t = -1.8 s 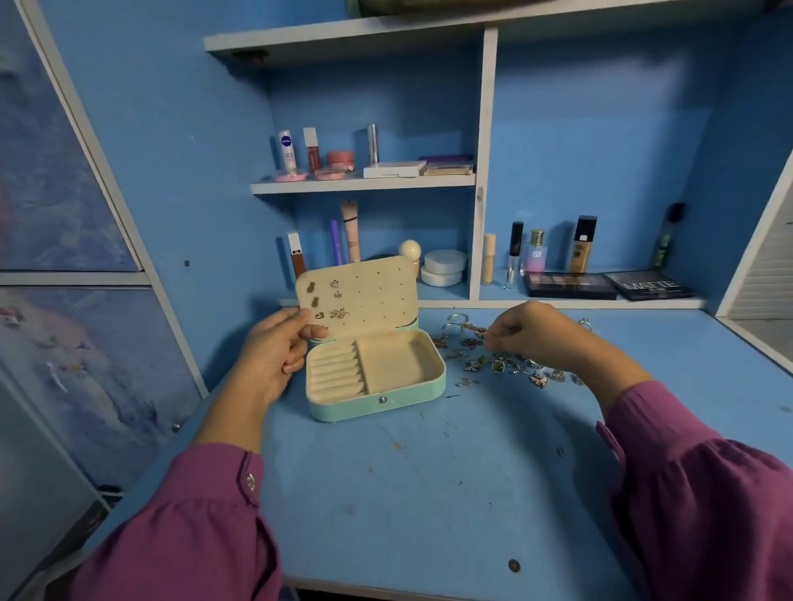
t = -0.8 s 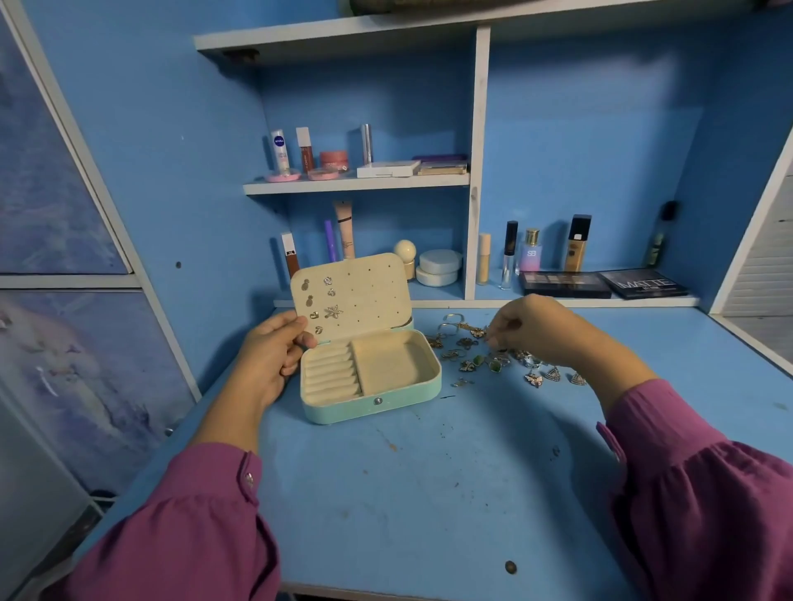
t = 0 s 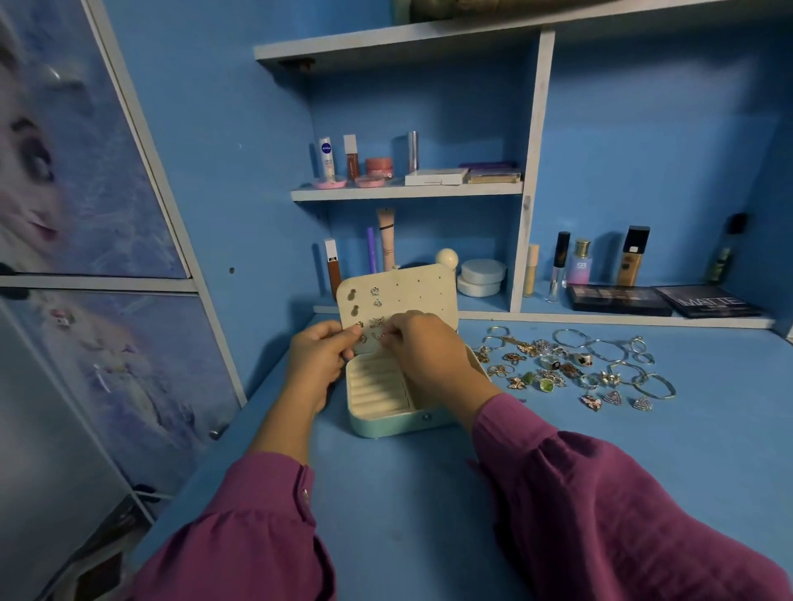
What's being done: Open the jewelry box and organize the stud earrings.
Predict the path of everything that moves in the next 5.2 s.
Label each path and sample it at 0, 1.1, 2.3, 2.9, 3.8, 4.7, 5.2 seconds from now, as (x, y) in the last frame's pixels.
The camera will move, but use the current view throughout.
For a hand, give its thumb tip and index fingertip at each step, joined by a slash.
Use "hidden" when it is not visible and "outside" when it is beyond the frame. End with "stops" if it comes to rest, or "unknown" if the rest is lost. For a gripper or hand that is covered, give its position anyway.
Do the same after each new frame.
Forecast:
cream perforated earring flap of the mint jewelry box: (398, 301) (401, 304) (406, 318) (406, 330) (408, 349) (415, 357) (414, 358)
silver flower stud earring: hidden (381, 330) (384, 338) (389, 356) hidden hidden hidden
left hand: (357, 330)/(357, 335) (369, 331)/(362, 324) (352, 357)/(367, 347) (377, 360)/(370, 349) (363, 349)/(364, 349) (363, 361)/(359, 349) (363, 360)/(360, 349)
right hand: (386, 335)/(384, 337) (389, 325)/(397, 332) (466, 300)/(476, 295) (428, 283)/(431, 294) (418, 345)/(405, 346) (526, 383)/(518, 383) (509, 398)/(511, 390)

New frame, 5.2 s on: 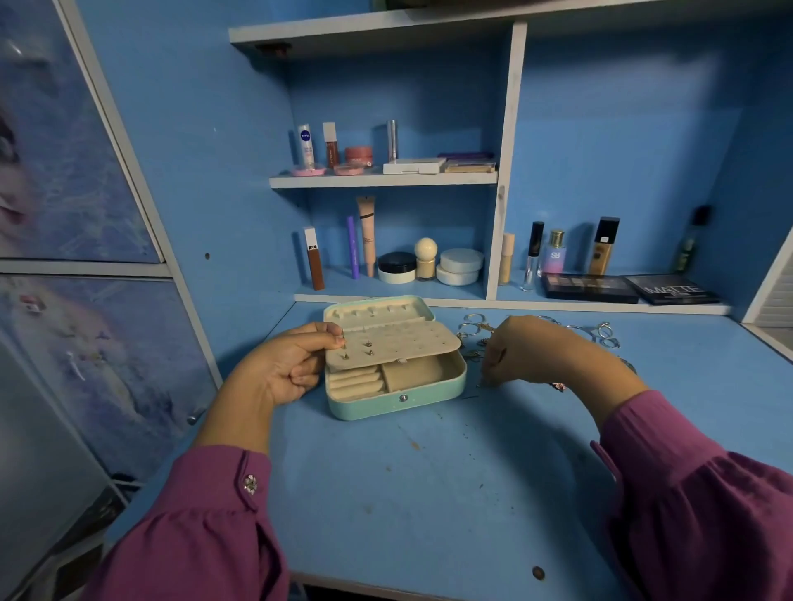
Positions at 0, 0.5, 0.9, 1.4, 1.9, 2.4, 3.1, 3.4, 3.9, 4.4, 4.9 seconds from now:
left hand: (340, 346)/(337, 335) (340, 346)/(337, 334) (341, 347)/(336, 335) (341, 347)/(336, 334) (342, 347)/(337, 335) (342, 348)/(338, 334) (341, 345)/(343, 335) (343, 348)/(344, 336) (343, 348)/(344, 336) (342, 335)/(344, 334) (330, 331)/(346, 331)
right hand: (481, 380)/(483, 373) (488, 368)/(488, 370) (418, 317)/(425, 330) (363, 319)/(372, 331) (362, 324)/(365, 328) (363, 321)/(363, 324) (395, 301)/(396, 301) (382, 315)/(375, 316) (376, 312)/(376, 316) (406, 286)/(415, 294) (487, 346)/(492, 352)

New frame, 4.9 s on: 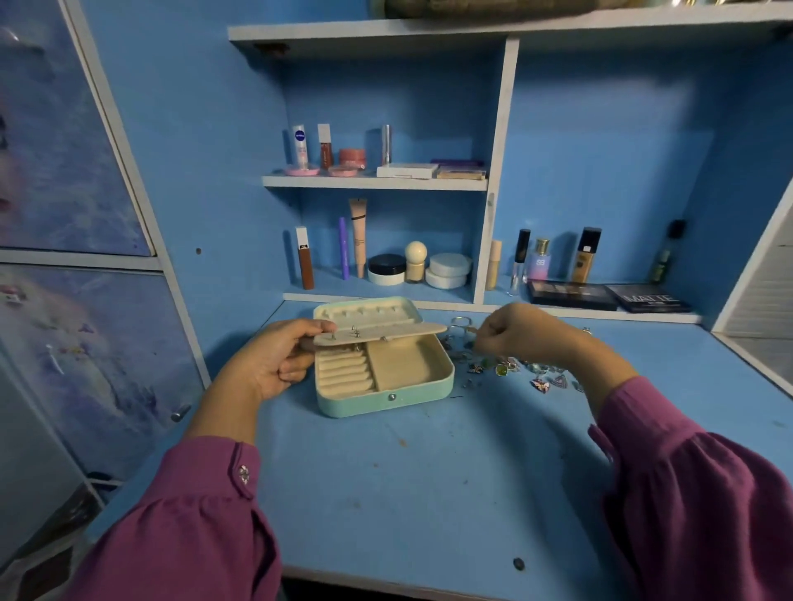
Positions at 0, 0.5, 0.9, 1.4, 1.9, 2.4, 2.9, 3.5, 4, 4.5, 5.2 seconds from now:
cream perforated earring flap of the mint jewelry box: (379, 331) (380, 331) (375, 314) (370, 292) stops
silver flower stud earring: hidden hidden (353, 342) (350, 318) (350, 318) (350, 318) hidden hidden hidden hidden hidden
silver flower stud earring: hidden hidden hidden (351, 345) (347, 335) (355, 322) stops
left hand: (320, 329)/(336, 330) (313, 343)/(333, 330) (333, 334)/(336, 335) (325, 317)/(331, 321) (332, 318)/(330, 313) (331, 306)/(331, 312) (330, 307)/(331, 311) (331, 309)/(331, 312) (331, 311)/(331, 312) (331, 310)/(329, 318) (328, 308)/(322, 314)
right hand: (474, 348)/(478, 354) (488, 382)/(482, 377) (470, 360)/(469, 359) (359, 343)/(352, 338) (347, 334)/(355, 340) (354, 321)/(356, 326) (361, 305)/(361, 305) (359, 302)/(357, 303) (359, 305)/(362, 306) stops

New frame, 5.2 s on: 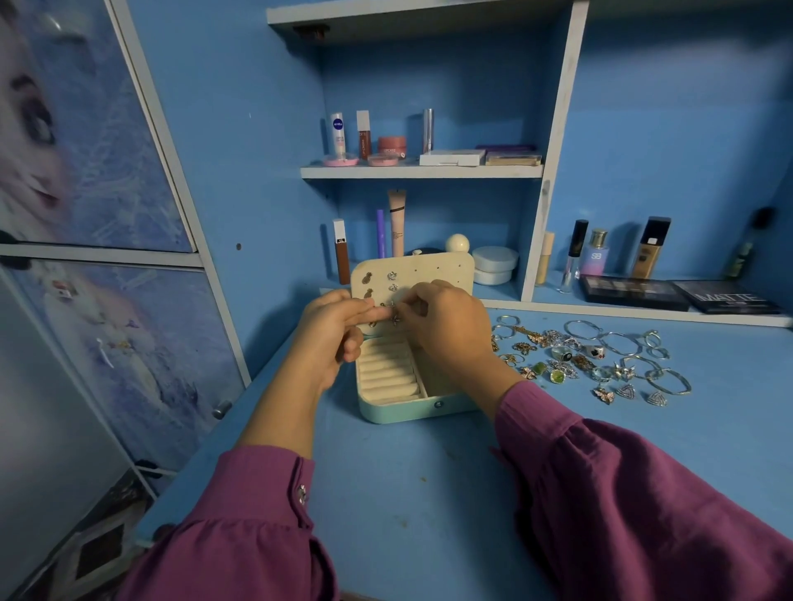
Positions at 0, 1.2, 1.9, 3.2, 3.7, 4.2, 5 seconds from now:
cream perforated earring flap of the mint jewelry box: (411, 286) (423, 342) (423, 341) (422, 348) (422, 349) (422, 349) (420, 331)
left hand: (370, 306)/(363, 312) (373, 344)/(372, 333) (375, 345)/(374, 333) (374, 347)/(372, 333) (374, 348)/(373, 333) (375, 348)/(372, 333) (354, 340)/(371, 327)
right hand: (400, 298)/(410, 303) (521, 387)/(517, 386) (529, 387)/(532, 387) (399, 322)/(396, 327) (399, 326)/(397, 330) (403, 327)/(398, 331) (443, 297)/(437, 304)

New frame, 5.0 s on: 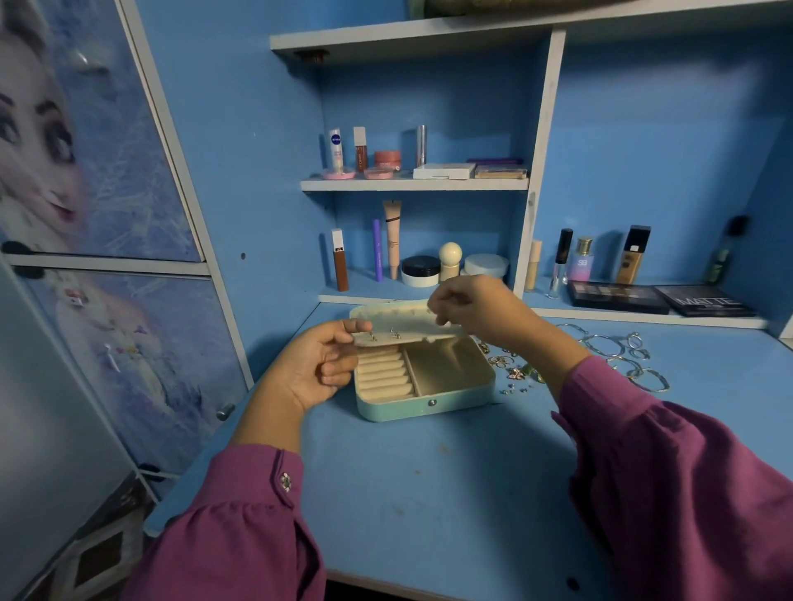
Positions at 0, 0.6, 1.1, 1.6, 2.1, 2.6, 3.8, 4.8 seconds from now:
cream perforated earring flap of the mint jewelry box: (414, 335) (410, 308) (405, 298) stops
left hand: (352, 343)/(368, 331) (367, 311)/(362, 308) (365, 298)/(363, 295) (367, 300)/(363, 297) (375, 310)/(362, 298) (386, 316)/(362, 295) (388, 318)/(377, 291) (386, 315)/(368, 291)
right hand: (436, 302)/(430, 309) (513, 335)/(509, 340) (520, 352)/(518, 358) (503, 355)/(510, 351) (507, 354)/(511, 346) (503, 353)/(508, 347) stops

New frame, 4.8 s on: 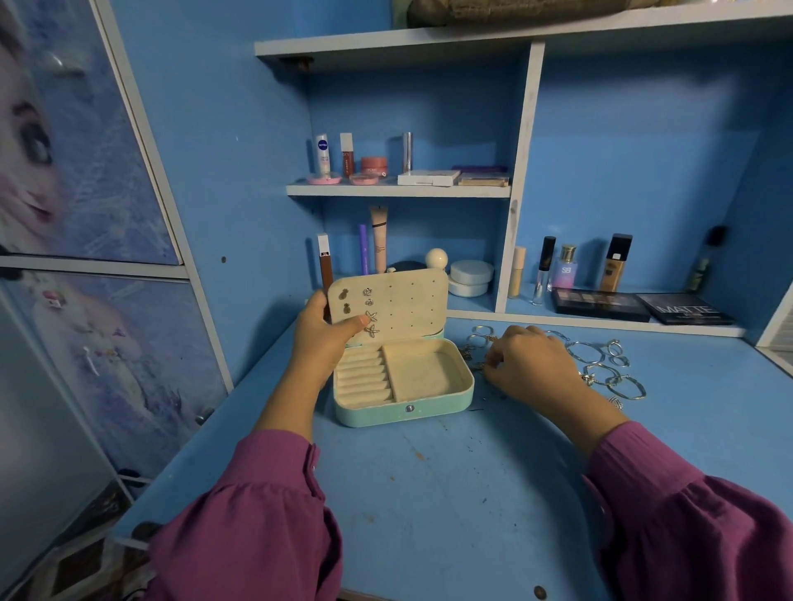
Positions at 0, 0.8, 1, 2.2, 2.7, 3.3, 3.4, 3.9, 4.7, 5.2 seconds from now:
cream perforated earring flap of the mint jewelry box: (389, 306) (391, 309) (392, 310) (397, 353) (396, 353) (399, 353) (399, 352) (399, 351) (396, 355) (394, 357)
left hand: (367, 321)/(350, 296) (372, 327)/(349, 312) (347, 346)/(352, 327) (343, 367)/(343, 345) stops
right hand: (486, 360)/(484, 357) (484, 358)/(483, 355) (484, 357)/(483, 354) (381, 335)/(376, 339) (389, 318)/(383, 328) (489, 378)/(485, 380) (493, 382)/(484, 380) (500, 382)/(490, 379) (407, 324)/(402, 333) (378, 330)/(375, 340)

